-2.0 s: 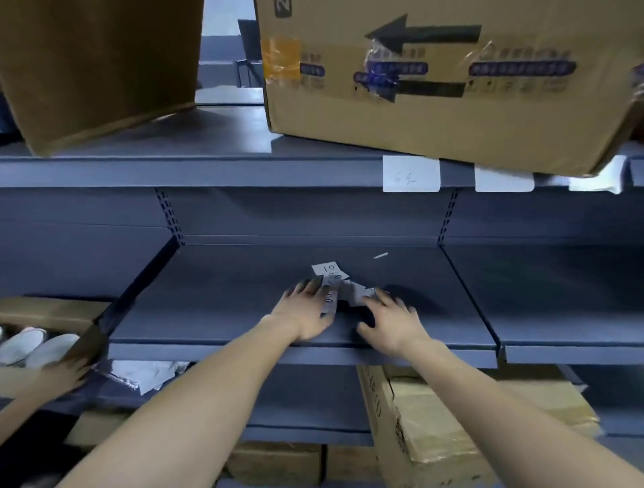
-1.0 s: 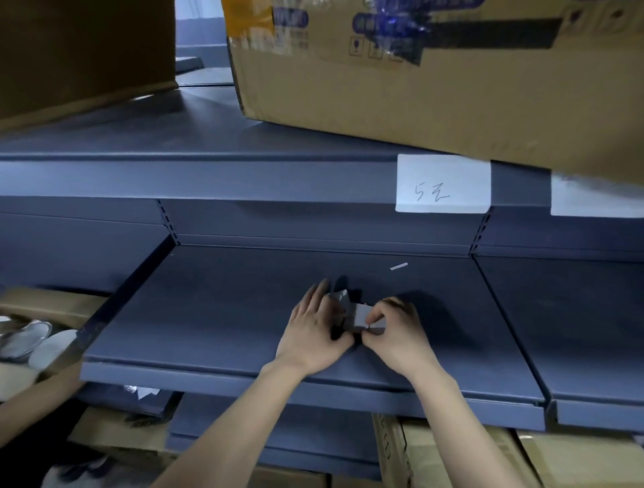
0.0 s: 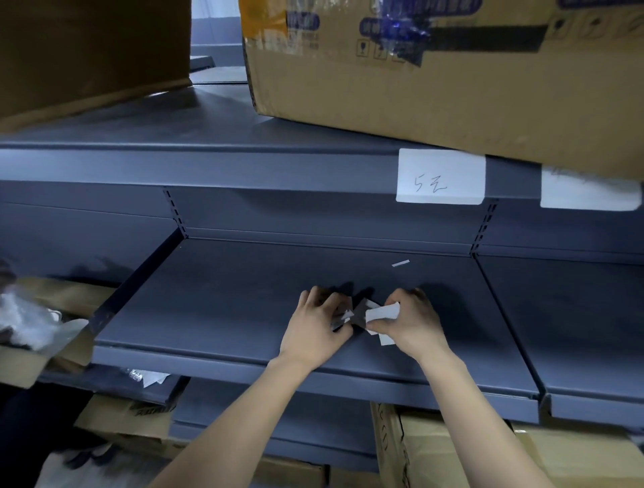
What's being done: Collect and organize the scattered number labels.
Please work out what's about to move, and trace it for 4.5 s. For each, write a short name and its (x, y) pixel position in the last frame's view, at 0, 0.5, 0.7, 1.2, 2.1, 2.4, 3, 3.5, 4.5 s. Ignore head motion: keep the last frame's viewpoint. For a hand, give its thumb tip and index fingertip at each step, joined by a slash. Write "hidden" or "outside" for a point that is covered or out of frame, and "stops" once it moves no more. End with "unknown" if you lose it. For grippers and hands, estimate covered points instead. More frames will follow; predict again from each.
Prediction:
white paper label 12: (382, 313) (368, 310) (366, 312) (371, 317) (359, 302) (336, 303) (345, 314) (290, 334) hidden
left hand: (346, 322)/(345, 302) (325, 309)/(327, 288) (327, 311)/(337, 282) (342, 313)/(340, 280) (335, 313)/(327, 287) (313, 309)/(304, 288) (311, 318)/(303, 310) (249, 358)/(232, 357) unknown
right hand: (366, 323)/(387, 309) (367, 311)/(370, 306) (362, 314)/(369, 306) (362, 324)/(373, 317) (363, 303)/(361, 295) (337, 309)/(333, 296) (344, 321)/(344, 307) (291, 335)/(294, 325) unknown

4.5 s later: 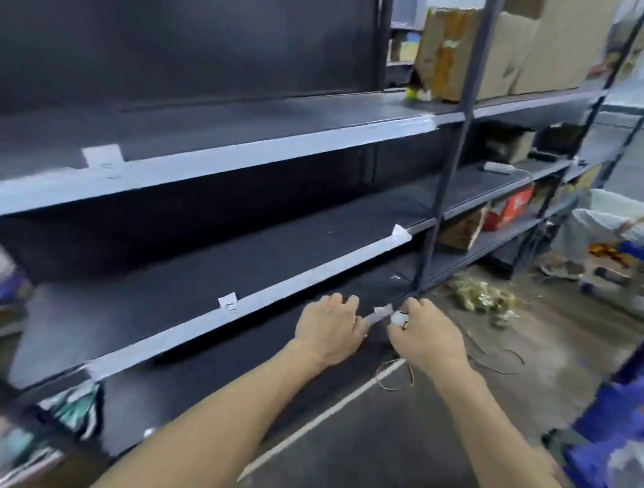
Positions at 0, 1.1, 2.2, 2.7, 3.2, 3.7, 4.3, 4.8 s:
white paper label 01: hidden hidden hidden (300, 224) (317, 230) stops
white paper label 09: hidden (271, 266) (271, 256) (270, 252) (270, 252) (264, 258) (259, 259) (258, 261)
white paper label 11: hidden hidden hidden hidden hidden (285, 254) (291, 233) (291, 226)
white paper label 12: (399, 319) (292, 246) (302, 245) (330, 233) stops
left hand: (362, 315)/(351, 312) (262, 258)/(256, 246) (258, 256)/(256, 240) (297, 237)/(298, 230) (287, 241)/(289, 235) (270, 271)/(256, 268) (259, 274)/(250, 263) (259, 274)/(250, 263)
right hand: (398, 316)/(405, 314) (298, 245)/(289, 243) (313, 241)/(301, 238) (341, 229)/(335, 227) (308, 233)/(307, 227) (287, 252)/(290, 244) (294, 233)/(289, 231) (296, 225)/(291, 220)

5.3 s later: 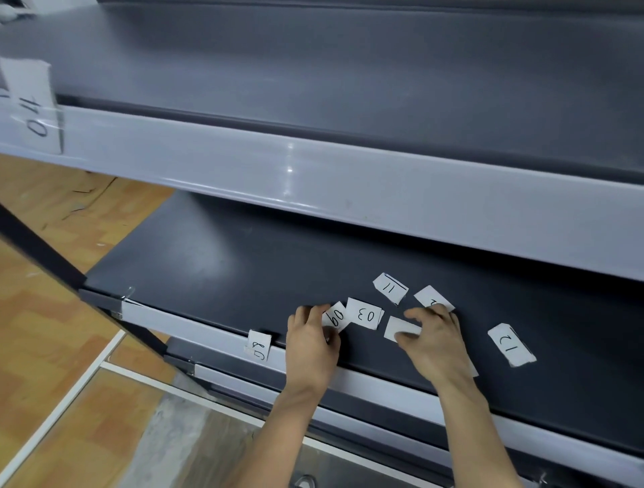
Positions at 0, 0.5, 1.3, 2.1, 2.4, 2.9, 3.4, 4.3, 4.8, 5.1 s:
white paper label 02: (434, 299) (434, 299) (434, 299) (434, 299) (434, 299) (434, 299) (440, 303) (492, 332) (504, 422) (464, 422)
white paper label 03: (364, 314) (363, 320) (353, 334) (351, 331) (355, 331) (371, 325) (366, 334) (439, 353) (476, 394) (449, 396)
white paper label 06: (401, 330) (412, 325) (395, 349) stops
white paper label 09: (336, 317) (327, 323) (330, 328) (316, 325) stops
left hand: (326, 334)/(331, 303) (360, 361)/(369, 332) (324, 350)/(333, 338) (314, 346)/(322, 344) (309, 343)/(319, 339) (335, 334)/(335, 352) (358, 336)/(358, 362) (427, 352)/(422, 381) (452, 387)/(479, 390) (445, 395)/(450, 389)
right hand: (399, 331)/(403, 314) (419, 331)/(415, 323) (400, 334)/(378, 321) (367, 329)/(359, 330) (364, 331)/(366, 316) (384, 331)/(382, 322) (432, 325)/(427, 321) (498, 338)/(494, 319) (512, 424)/(507, 421) (466, 415)/(461, 413)

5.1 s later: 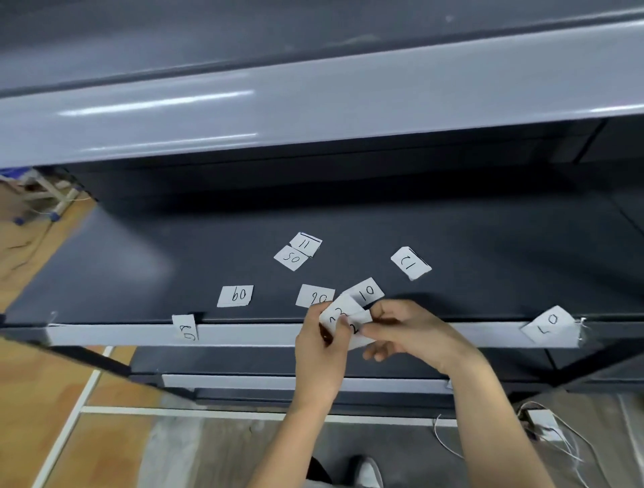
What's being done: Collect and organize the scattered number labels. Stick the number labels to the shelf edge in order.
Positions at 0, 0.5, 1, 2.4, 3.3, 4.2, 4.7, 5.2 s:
white paper label 01: (364, 293) (363, 293) (350, 290) outside outside outside outside outside
white paper label 02: (359, 332) (326, 330) (326, 326) outside outside outside outside outside
white paper label 03: (342, 314) (304, 314) (304, 308) outside outside outside outside outside
left hand: (343, 315)/(345, 308) (306, 318)/(306, 308) (307, 315)/(306, 307) outside outside outside outside outside
right hand: (361, 326)/(361, 327) (368, 296)/(373, 274) (366, 283)/(365, 278) outside outside outside outside outside

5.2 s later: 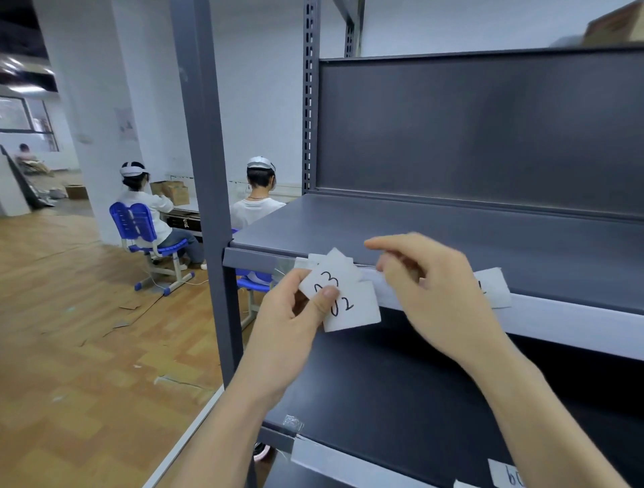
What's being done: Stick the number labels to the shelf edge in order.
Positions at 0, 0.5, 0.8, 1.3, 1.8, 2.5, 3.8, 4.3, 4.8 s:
white paper label 02: (352, 306) (554, 306) outside outside outside outside outside outside outside
white paper label 03: (330, 277) (425, 304) (579, 389) (560, 392) (558, 393) (564, 397) (566, 397) (544, 337) (642, 343)
left hand: (332, 285)/(337, 285) (475, 292)/(464, 315) outside/(625, 380) outside outside outside outside outside outside
right hand: (389, 256)/(364, 242) (566, 309)/(576, 303) outside outside outside outside outside outside outside

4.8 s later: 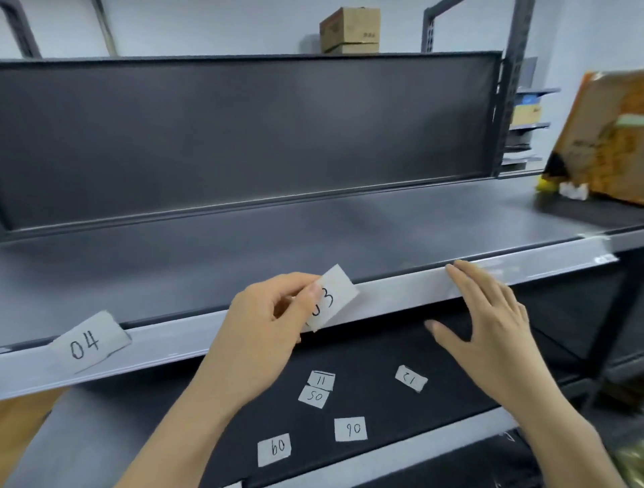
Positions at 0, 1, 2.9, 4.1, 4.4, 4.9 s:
white paper label 03: (327, 297) (411, 256) (416, 287) stops
white paper label 04: (89, 342) (89, 342) hidden (550, 233) (551, 239) (557, 251)
left hand: (317, 283)/(341, 293) (408, 242)/(414, 246) unknown
right hand: (430, 325)/(447, 270) (436, 306)/(449, 278) unknown

